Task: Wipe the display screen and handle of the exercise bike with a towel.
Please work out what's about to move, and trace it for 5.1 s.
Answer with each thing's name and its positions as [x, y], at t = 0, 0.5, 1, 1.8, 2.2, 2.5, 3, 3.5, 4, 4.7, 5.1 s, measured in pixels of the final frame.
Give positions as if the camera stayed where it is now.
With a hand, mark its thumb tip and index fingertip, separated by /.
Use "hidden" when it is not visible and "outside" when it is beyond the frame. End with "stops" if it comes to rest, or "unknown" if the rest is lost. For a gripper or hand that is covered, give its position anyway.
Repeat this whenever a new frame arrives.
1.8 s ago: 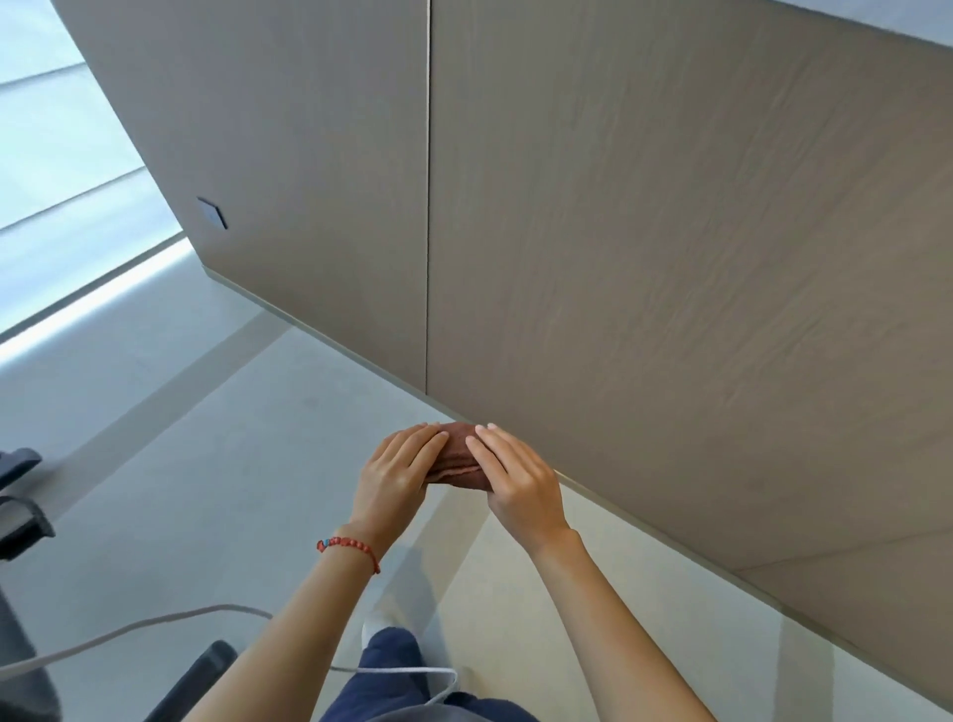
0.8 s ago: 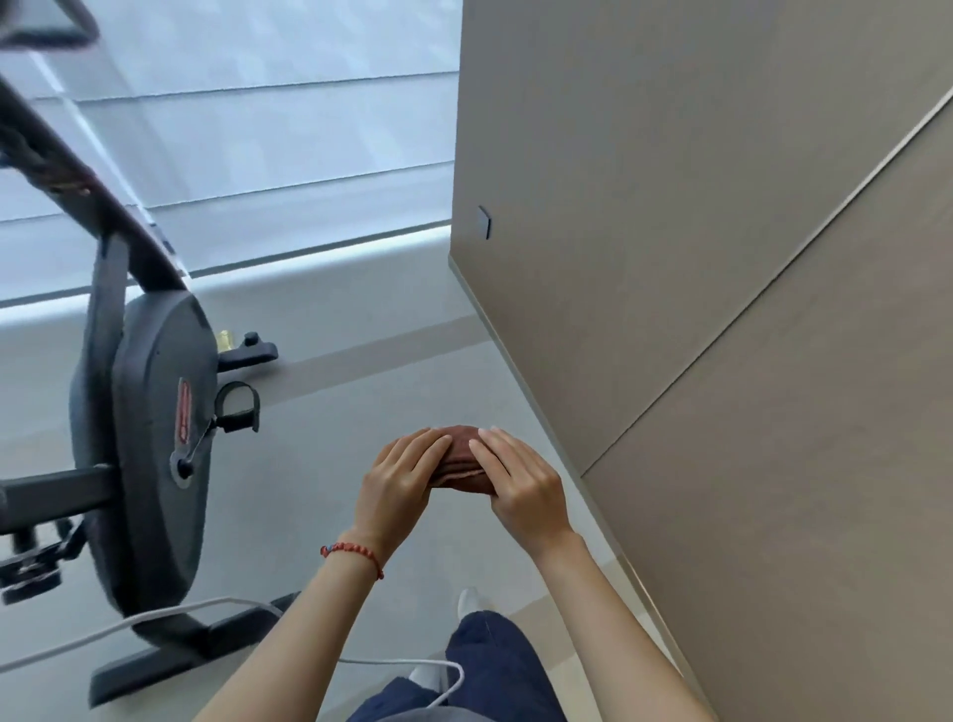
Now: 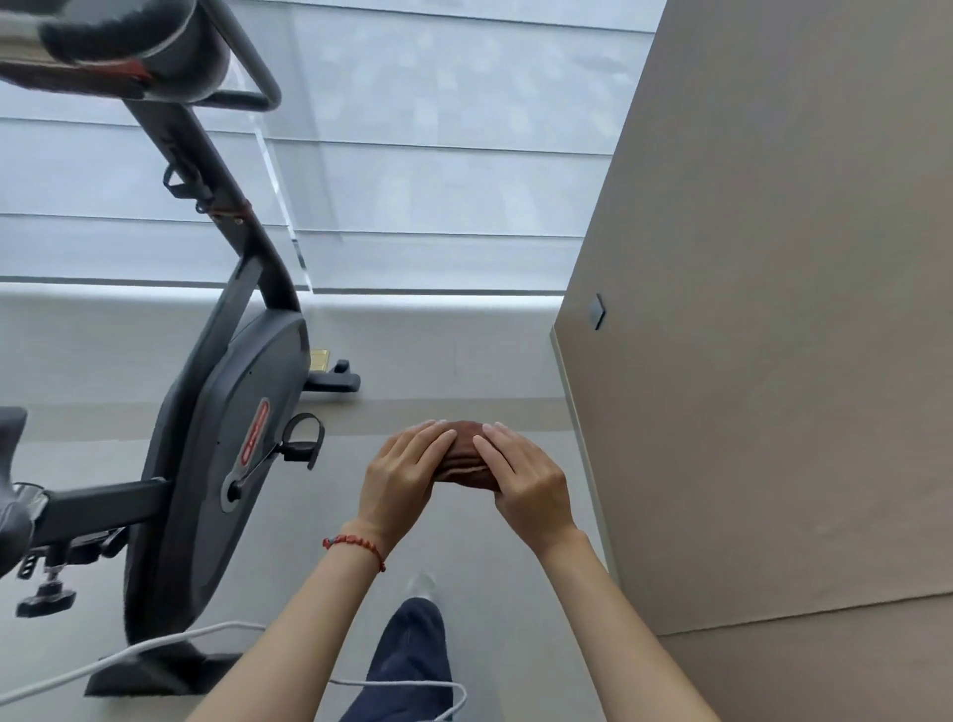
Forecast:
folded brown towel: [466, 454] [416, 311] [394, 224] [389, 53] outside outside outside outside outside outside outside
left hand: [431, 452]/[451, 425] [395, 315]/[404, 287] [371, 227]/[379, 209] [360, 57]/[370, 33] outside outside outside outside outside outside outside
right hand: [506, 445]/[482, 434] [448, 301]/[432, 297] [421, 205]/[405, 212] [426, 42]/[401, 34] outside outside outside outside outside outside outside

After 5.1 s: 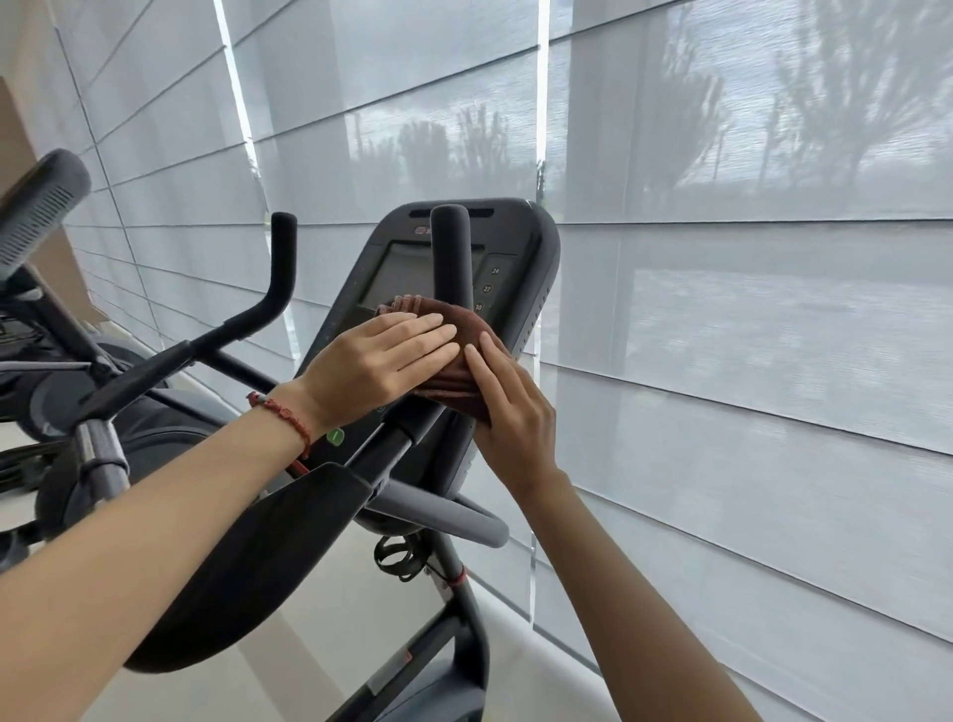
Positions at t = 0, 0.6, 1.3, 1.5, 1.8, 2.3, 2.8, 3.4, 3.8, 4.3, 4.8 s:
folded brown towel: [451, 353] [437, 373] [411, 390] [420, 383] [432, 360] [437, 333] [424, 272] [414, 244] [414, 263] [413, 310] [418, 349]
left hand: [433, 352]/[455, 338] [416, 370]/[441, 355] [373, 377]/[409, 369] [389, 374]/[421, 363] [407, 356]/[432, 344] [419, 326]/[436, 312] [410, 268]/[426, 251] [404, 245]/[417, 223] [399, 271]/[418, 250] [400, 323]/[417, 297] [395, 360]/[416, 332]
right hand: [493, 392]/[472, 347] [483, 400]/[450, 356] [453, 388]/[423, 368] [459, 376]/[428, 358] [460, 349]/[436, 340] [460, 316]/[437, 307] [442, 249]/[424, 244] [411, 219]/[414, 221] [409, 242]/[414, 246] [405, 291]/[414, 297] [436, 332]/[426, 333]

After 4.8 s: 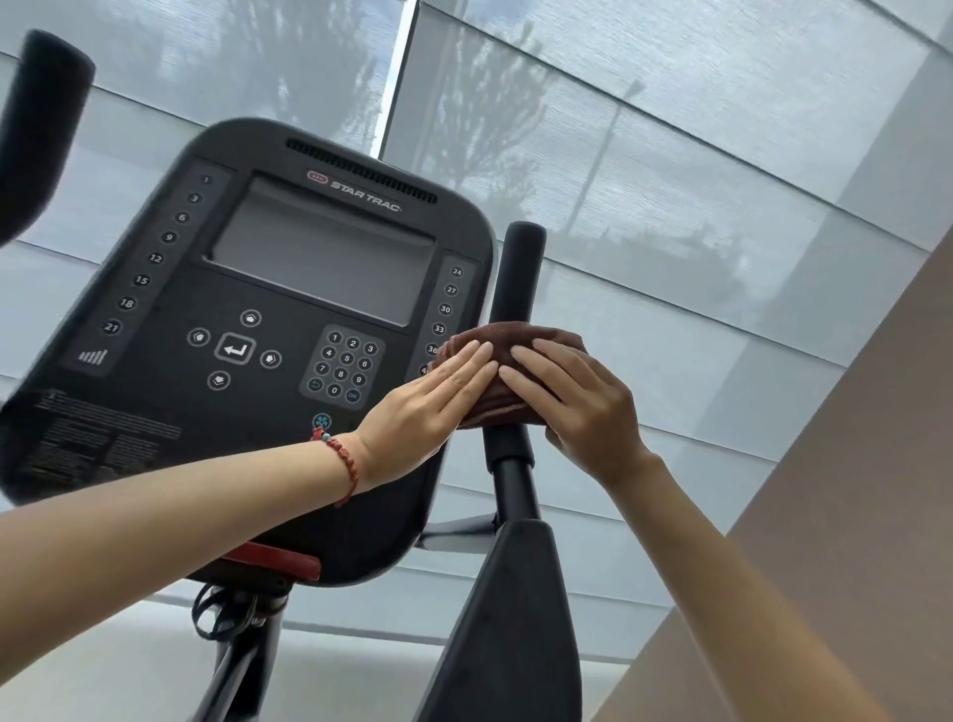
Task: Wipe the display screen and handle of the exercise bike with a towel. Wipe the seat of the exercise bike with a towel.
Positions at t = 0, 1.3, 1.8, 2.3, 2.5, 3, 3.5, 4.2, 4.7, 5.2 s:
folded brown towel: [503, 374] [542, 424] [635, 453] [718, 520] [720, 552] [669, 697] outside outside outside hidden
left hand: [452, 381]/[488, 352] [508, 419]/[542, 400] [623, 439]/[628, 418] [701, 508]/[719, 488] [712, 542]/[707, 514] [644, 690]/[642, 654] outside outside outside unknown
right hand: [551, 363]/[513, 358] [613, 429]/[558, 403] [695, 451]/[643, 422] [772, 517]/[715, 489] [767, 543]/[719, 517] [711, 678]/[670, 655] outside outside outside unknown

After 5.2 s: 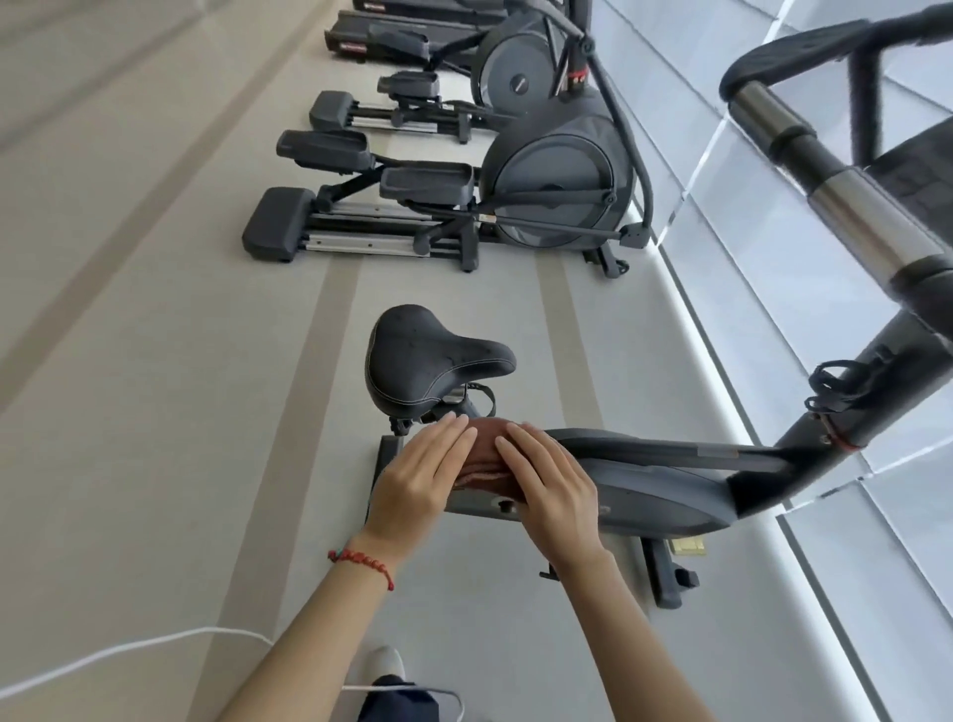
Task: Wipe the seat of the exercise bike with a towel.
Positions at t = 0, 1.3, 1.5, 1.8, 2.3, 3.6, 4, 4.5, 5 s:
folded brown towel: [485, 454] [413, 299] [411, 294] [410, 295] [405, 311] [458, 342] [494, 346] [486, 351] [453, 348]
left hand: [455, 454]/[466, 423] [382, 284]/[400, 283] [383, 275]/[399, 276] [382, 271]/[398, 280] [377, 295]/[396, 309] [439, 363]/[449, 336] [478, 368]/[491, 344] [463, 366]/[478, 347] [433, 353]/[440, 345]
right hand: [513, 455]/[507, 431] [447, 302]/[426, 280] [446, 296]/[423, 281] [437, 302]/[419, 292] [435, 324]/[415, 312] [482, 361]/[468, 340] [525, 361]/[506, 348] [514, 379]/[496, 350] [473, 363]/[458, 351]

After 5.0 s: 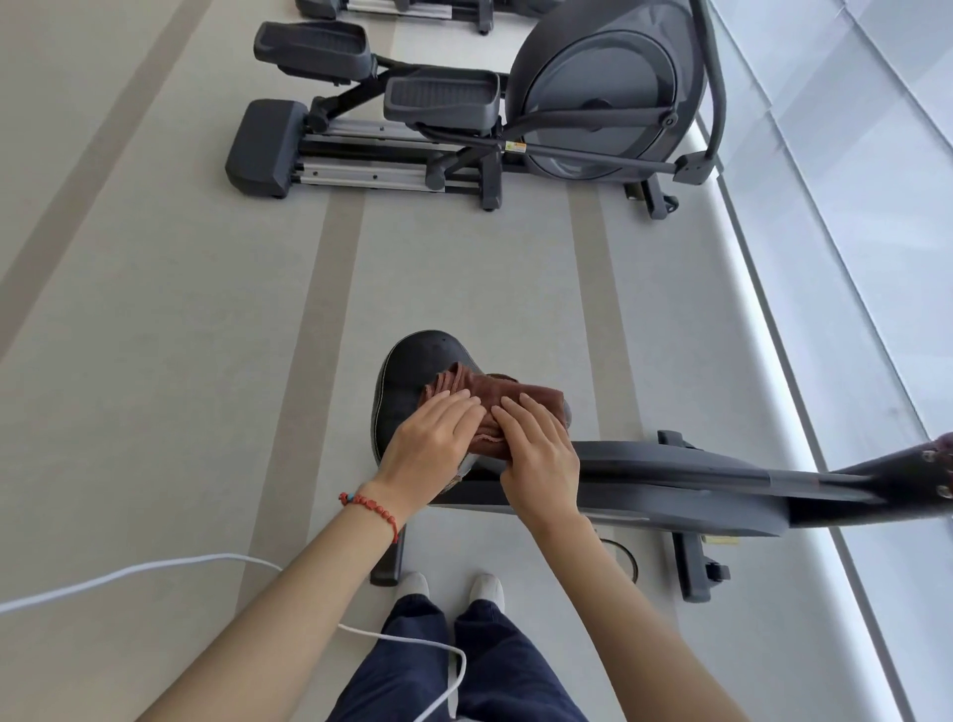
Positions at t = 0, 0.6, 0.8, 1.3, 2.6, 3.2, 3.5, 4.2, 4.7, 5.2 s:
folded brown towel: [493, 412] [425, 406] [415, 413] [419, 438] [501, 452] [514, 440] [503, 423] [456, 371] [409, 350] [342, 380]
left hand: [465, 420]/[475, 407] [385, 431]/[402, 398] [381, 441]/[393, 405] [389, 467]/[398, 436] [493, 487]/[488, 451] [498, 467]/[503, 433] [479, 436]/[492, 412] [425, 373]/[444, 365] [367, 365]/[392, 337] [295, 381]/[317, 372]
right hand: [521, 441]/[498, 413] [451, 433]/[431, 404] [448, 444]/[422, 408] [454, 459]/[425, 434] [530, 447]/[510, 436] [556, 451]/[527, 425] [533, 447]/[511, 414] [486, 402]/[457, 364] [436, 368]/[407, 335] [374, 394]/[344, 368]

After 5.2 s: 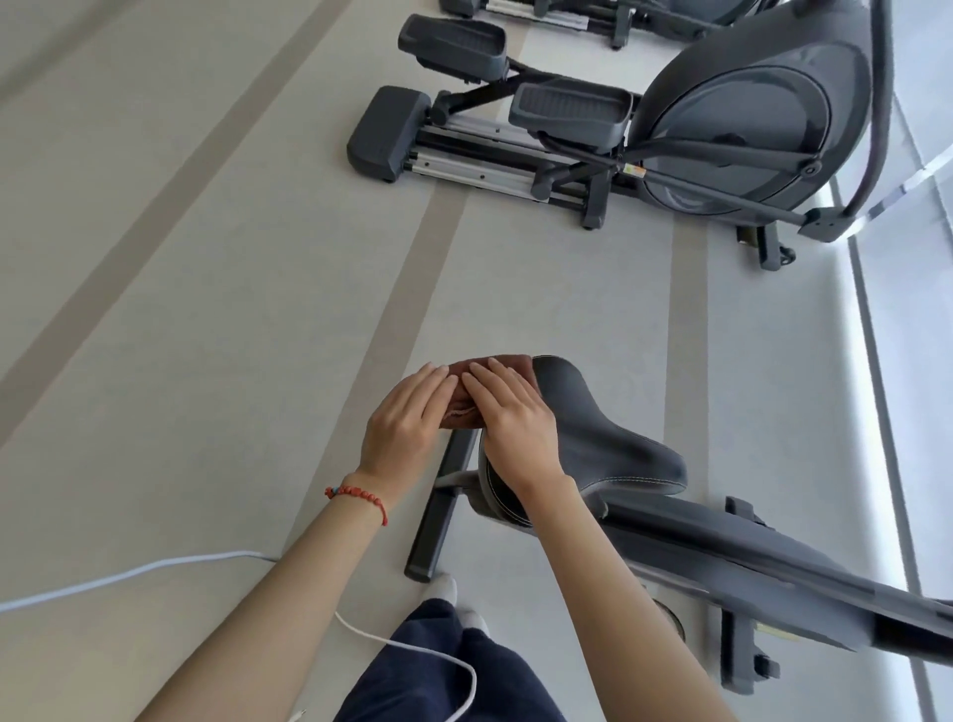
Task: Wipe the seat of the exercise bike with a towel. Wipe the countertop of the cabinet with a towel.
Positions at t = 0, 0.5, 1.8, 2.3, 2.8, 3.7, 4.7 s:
folded brown towel: [469, 392] [402, 463] [112, 334] [175, 170] [189, 72] outside outside
left hand: [432, 385]/[445, 377] [360, 467]/[374, 441] [37, 318]/[96, 312] [123, 145]/[156, 153] [145, 39]/[174, 56] outside outside
right hand: [494, 411]/[471, 379] [438, 459]/[405, 434] [166, 333]/[139, 317] [216, 172]/[192, 163] [226, 78]/[205, 69] outside outside

